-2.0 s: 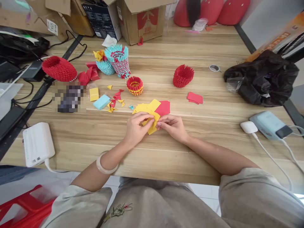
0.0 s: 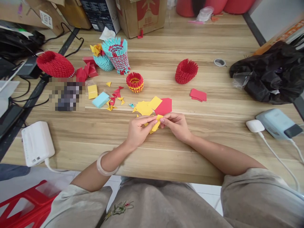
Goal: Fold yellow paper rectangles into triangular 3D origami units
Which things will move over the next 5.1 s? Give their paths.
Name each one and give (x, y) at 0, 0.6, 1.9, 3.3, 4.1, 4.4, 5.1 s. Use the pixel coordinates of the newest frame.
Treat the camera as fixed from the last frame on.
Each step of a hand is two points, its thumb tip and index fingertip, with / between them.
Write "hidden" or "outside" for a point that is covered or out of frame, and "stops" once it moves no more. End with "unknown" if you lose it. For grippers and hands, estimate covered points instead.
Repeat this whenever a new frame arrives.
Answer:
left hand: (158, 121)/(160, 117) (157, 122)/(161, 118) (158, 122)/(159, 119) (153, 121)/(153, 115) (159, 125)/(156, 120) (156, 123)/(155, 120) (158, 124)/(153, 122)

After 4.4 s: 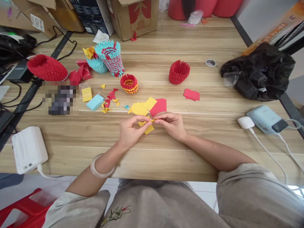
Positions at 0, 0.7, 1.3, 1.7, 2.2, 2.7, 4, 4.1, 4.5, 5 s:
yellow paper piece: (152, 121) (152, 122) (153, 125) (152, 126) (151, 123) (154, 121) (151, 124) (152, 124) (152, 124) (153, 131)
left hand: (151, 123)/(149, 120) (152, 124)/(147, 122) (155, 125)/(150, 122) (155, 127)/(152, 125) (156, 129)/(150, 124) (154, 123)/(152, 122) (152, 122)/(151, 123) (152, 122)/(152, 124) (152, 123)/(153, 123) (154, 130)/(152, 133)
right hand: (154, 122)/(155, 120) (154, 123)/(155, 122) (154, 125)/(155, 124) (153, 127)/(155, 125) (150, 132)/(152, 126) (151, 129)/(154, 123) (156, 125)/(151, 124) (154, 124)/(151, 122) (153, 123)/(152, 124) (153, 126)/(153, 129)

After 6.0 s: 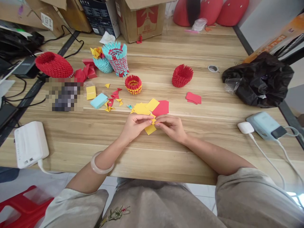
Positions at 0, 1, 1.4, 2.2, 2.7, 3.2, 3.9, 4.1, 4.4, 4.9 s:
yellow paper piece: (153, 120) (154, 120) (152, 123) (157, 122) (156, 125) (156, 124) (155, 127) (156, 127) (156, 128) (155, 121)
left hand: (154, 122)/(154, 118) (155, 124)/(153, 123) (150, 122)/(150, 121) (154, 125)/(157, 125) (155, 124)/(156, 124) (153, 123)/(155, 123) (153, 124)/(157, 125) (153, 125)/(157, 125) (155, 124)/(158, 126) (154, 121)/(156, 117)
right hand: (156, 125)/(154, 125) (157, 122)/(163, 120) (159, 117)/(157, 118) (156, 123)/(158, 121) (156, 122)/(157, 122) (159, 119)/(158, 121) (156, 124)/(156, 123) (155, 125)/(157, 124) (156, 125)/(157, 123) (158, 124)/(156, 119)

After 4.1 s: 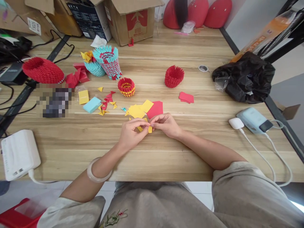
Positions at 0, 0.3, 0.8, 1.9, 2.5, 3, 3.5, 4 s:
yellow paper piece: (150, 129) (151, 129) (149, 122) stops
left hand: (148, 126)/(151, 126) (149, 126)/(152, 127) (148, 123)/(150, 118) (149, 124)/(148, 122) (151, 125)/(149, 122) (148, 124)/(147, 119) (149, 124)/(149, 121) (148, 124)/(149, 123)

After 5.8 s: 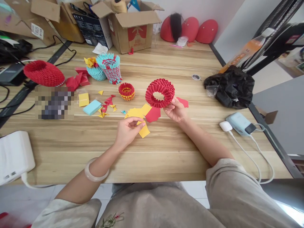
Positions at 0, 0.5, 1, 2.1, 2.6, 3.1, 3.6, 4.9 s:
yellow paper piece: (141, 123) (142, 124) (141, 122) (148, 123) (148, 122) (147, 123) (148, 123) (151, 131)
red origami basket: (160, 93) (163, 86) stops
left hand: (146, 125)/(143, 121) (148, 125)/(145, 122) (147, 124)/(144, 120) (151, 127)/(142, 125) (150, 126)/(140, 122) (149, 125)/(138, 121) (150, 126)/(141, 122) (146, 134)/(150, 135)
right hand: (168, 97)/(170, 102) (168, 95)/(166, 90) (154, 111)/(152, 113) (150, 124)/(150, 125) (150, 130)/(149, 132) (153, 124)/(150, 126) (149, 127)/(149, 128) (150, 130)/(151, 130)

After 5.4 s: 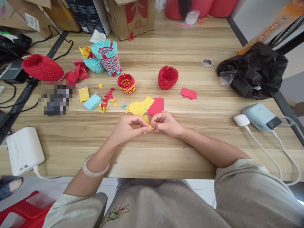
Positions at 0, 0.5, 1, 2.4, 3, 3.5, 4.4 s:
yellow paper piece: (151, 127) (149, 126) (149, 123) (84, 98) (101, 106) stops
yellow paper piece: (148, 103) (148, 103) (148, 103) (148, 103) (148, 105) (145, 121) (150, 120)
left hand: (151, 130)/(147, 129) (149, 127)/(147, 126) (151, 126)/(147, 123) (87, 96)/(85, 94) (111, 102)/(109, 97) (143, 118)/(142, 117) (150, 125)/(148, 118)
right hand: (151, 127)/(151, 126) (150, 126)/(149, 125) (150, 124)/(149, 124) (147, 121)/(144, 111) (152, 116)/(148, 110) (151, 120)/(149, 117) (150, 123)/(153, 122)

